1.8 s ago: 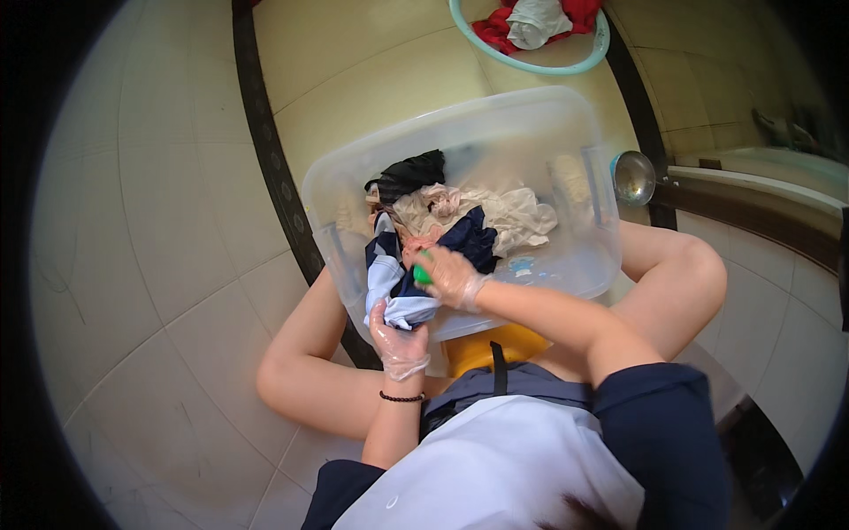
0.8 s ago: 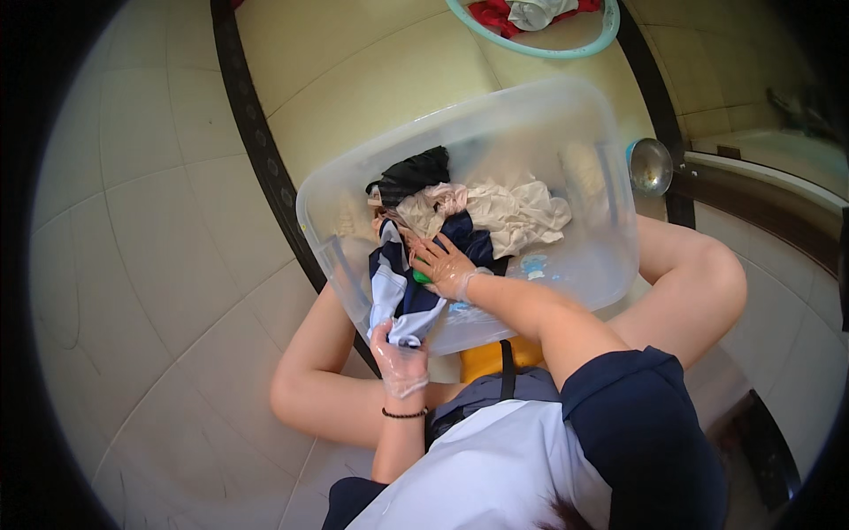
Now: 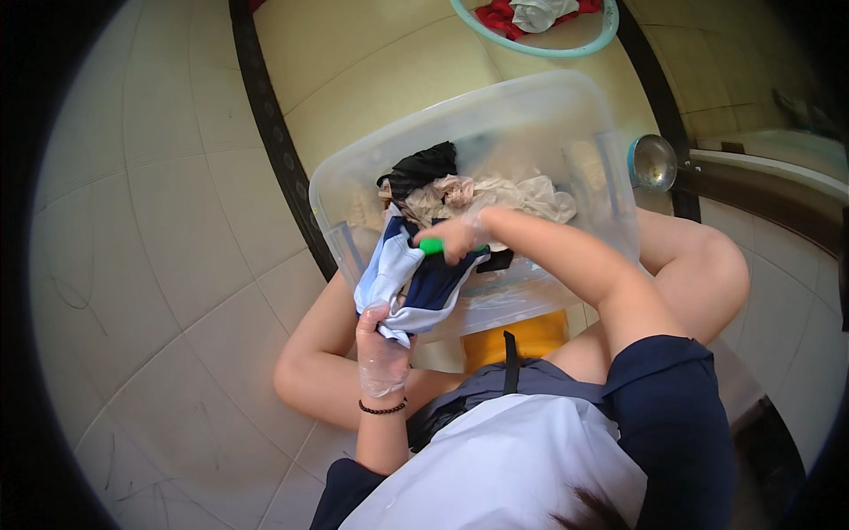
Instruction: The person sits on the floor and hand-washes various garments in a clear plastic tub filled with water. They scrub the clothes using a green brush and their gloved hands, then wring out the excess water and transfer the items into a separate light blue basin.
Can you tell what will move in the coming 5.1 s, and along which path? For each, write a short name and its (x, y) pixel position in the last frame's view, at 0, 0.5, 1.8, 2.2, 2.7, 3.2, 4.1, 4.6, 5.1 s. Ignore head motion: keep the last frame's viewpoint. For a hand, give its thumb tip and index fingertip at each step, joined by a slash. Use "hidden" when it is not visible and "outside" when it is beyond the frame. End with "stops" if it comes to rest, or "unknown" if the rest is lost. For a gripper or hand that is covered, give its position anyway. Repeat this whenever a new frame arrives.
navy and light blue garment: (414, 281) (374, 251) (421, 268) (450, 286) (435, 298) (461, 276) (407, 255) (479, 265) (504, 273)
green scrubbing block: (431, 245) (427, 211) (444, 280) (436, 270) (415, 241) (429, 262) (453, 297) stops
left hand: (384, 311)/(389, 291) (377, 270)/(381, 261) (441, 269)/(453, 243) (412, 281)/(429, 255) (414, 288)/(409, 278) (481, 327)/(464, 260) (394, 312)/(421, 272) (429, 251)/(458, 239) (470, 255)/(485, 251)
right hand: (456, 266)/(418, 249) (429, 222)/(417, 204) (437, 293)/(442, 249) (426, 319)/(420, 275) (406, 280)/(393, 250) (409, 243)/(393, 194) (425, 258)/(411, 160) (513, 251)/(486, 210) (441, 330)/(469, 330)

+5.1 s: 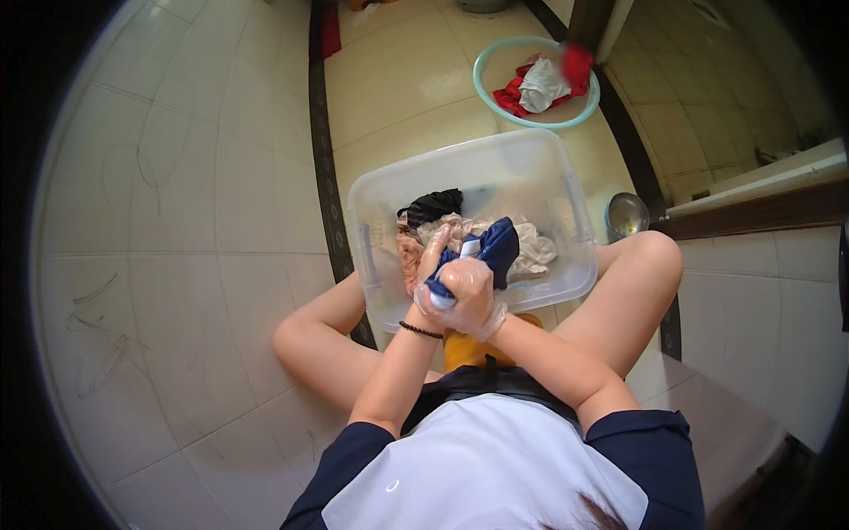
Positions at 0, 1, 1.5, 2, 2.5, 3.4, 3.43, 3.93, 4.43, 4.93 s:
navy and light blue garment: (480, 254) (472, 243) (469, 242) (452, 223) (469, 252) (453, 231) (454, 226) (455, 228) (437, 234) (471, 240)
left hand: (458, 244)/(470, 246) (448, 241)/(458, 229) (452, 233)/(471, 238) (425, 215)/(426, 205) (454, 228)/(467, 228) (402, 214)/(432, 200) (419, 217)/(445, 203) (387, 216)/(408, 204) (386, 201)/(391, 196) (455, 228)/(472, 223)
right hand: (427, 284)/(448, 288) (494, 207)/(496, 182) (443, 265)/(449, 268) (465, 254)/(463, 231) (438, 289)/(437, 289) (466, 204)/(457, 207) (470, 206)/(462, 210) (508, 187)/(497, 171) (508, 225)/(511, 210) (458, 270)/(454, 257)

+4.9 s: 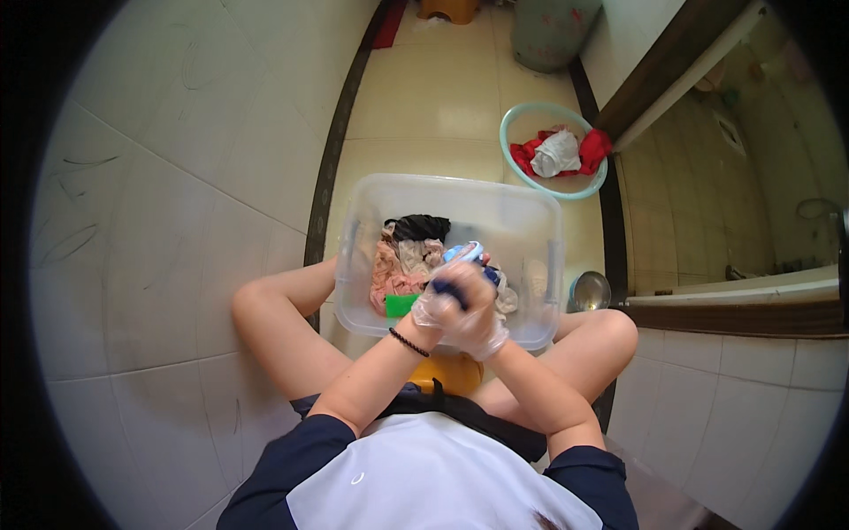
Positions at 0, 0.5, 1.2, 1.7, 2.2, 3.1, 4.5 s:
navy and light blue garment: (467, 268) (462, 269) (482, 275) (473, 263) (469, 285) (481, 279) (446, 261)
left hand: (454, 252)/(471, 253) (450, 247)/(466, 255) (441, 305)/(436, 288) (464, 250)/(483, 249) (453, 233)/(468, 247) (443, 248)/(463, 242) (429, 248)/(447, 237)
right hand: (449, 290)/(449, 277) (461, 263)/(469, 268) (526, 241)/(525, 226) (438, 289)/(451, 280) (475, 254)/(474, 249) (442, 289)/(454, 270) (473, 276)/(474, 233)

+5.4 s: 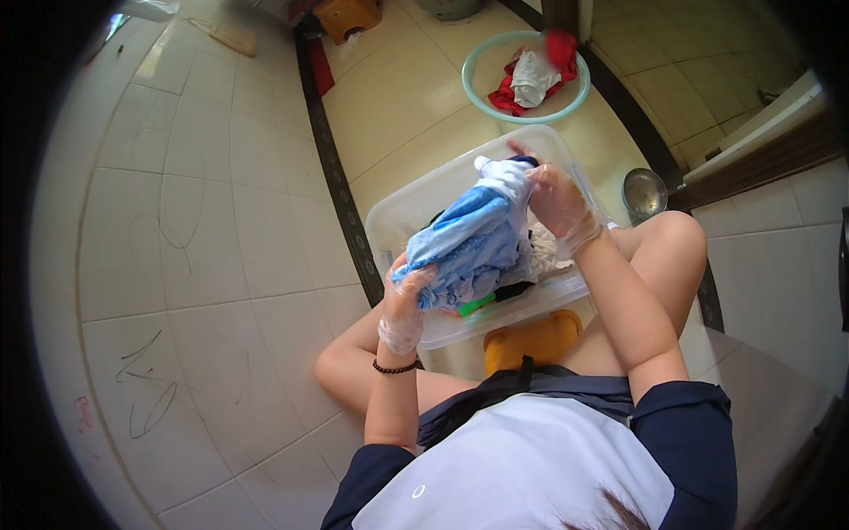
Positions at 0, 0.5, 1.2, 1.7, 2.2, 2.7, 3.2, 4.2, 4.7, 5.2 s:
navy and light blue garment: (471, 238) (489, 250) (443, 249) (505, 250) (448, 242) (474, 244) (494, 247) (475, 240) (466, 234) (452, 250)
left hand: (430, 270)/(438, 245) (442, 242)/(464, 238) (387, 216)/(395, 205) (445, 242)/(482, 240) (389, 228)/(405, 212) (422, 232)/(435, 229) (473, 257)/(491, 239) (444, 232)/(476, 224) (404, 212)/(427, 217) (433, 235)/(446, 232)
right hand: (531, 171)/(507, 151) (448, 290)/(463, 285) (481, 245)/(455, 259) (473, 268)/(471, 261) (500, 287)/(487, 261) (502, 260)/(489, 233) (503, 210)/(505, 188) (480, 207)/(469, 215) (485, 271)/(472, 230) (467, 267)/(466, 234)

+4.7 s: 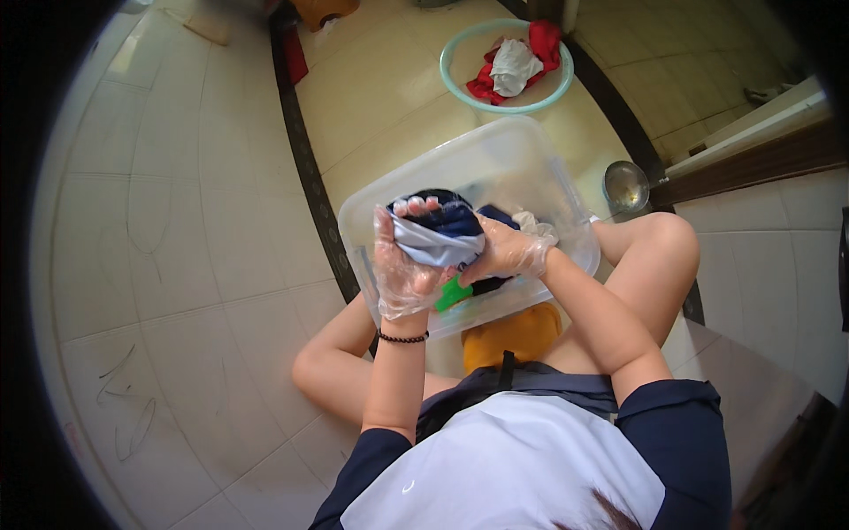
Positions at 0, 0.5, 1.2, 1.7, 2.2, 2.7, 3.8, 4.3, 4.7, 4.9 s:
navy and light blue garment: (442, 232) (426, 247) (443, 234) (427, 248) (441, 236) (418, 230) (428, 239) (452, 269) (444, 282) (443, 269)
left hand: (376, 210)/(400, 216) (407, 230)/(420, 227) (419, 218)/(427, 230) (418, 221)/(429, 226) (414, 213)/(426, 216) (342, 212)/(373, 216) (423, 224)/(434, 229) (469, 306)/(470, 282) (427, 298)/(439, 272) (388, 259)/(410, 265)
right hand: (461, 270)/(447, 226) (443, 265)/(441, 230) (443, 232)/(465, 212) (428, 269)/(428, 257) (460, 202)/(460, 197) (449, 262)/(443, 246) (451, 231)/(453, 220) (464, 286)/(443, 263) (483, 265)/(483, 257) (468, 257)/(458, 238)

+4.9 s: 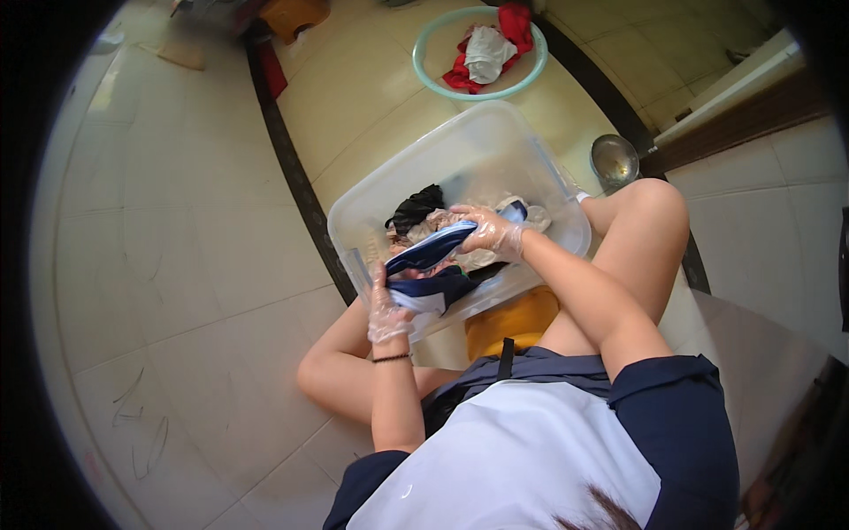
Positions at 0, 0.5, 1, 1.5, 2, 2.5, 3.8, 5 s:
navy and light blue garment: (432, 265) (449, 236) (440, 244) (439, 244) (427, 226) (437, 250) (460, 241) (430, 254)
left hand: (378, 262)/(401, 265) (415, 233)/(424, 231) (436, 250)/(429, 235) (428, 249)/(420, 228) (381, 245)/(416, 232) (399, 236)/(419, 223) (452, 266)/(467, 244) (396, 259)/(441, 260)
right hand: (455, 251)/(444, 233) (420, 228)/(437, 228) (425, 221)/(440, 204) (443, 253)/(440, 237) (460, 175)/(443, 165) (405, 274)/(406, 260) (449, 159)/(444, 152) (421, 194)/(416, 188)

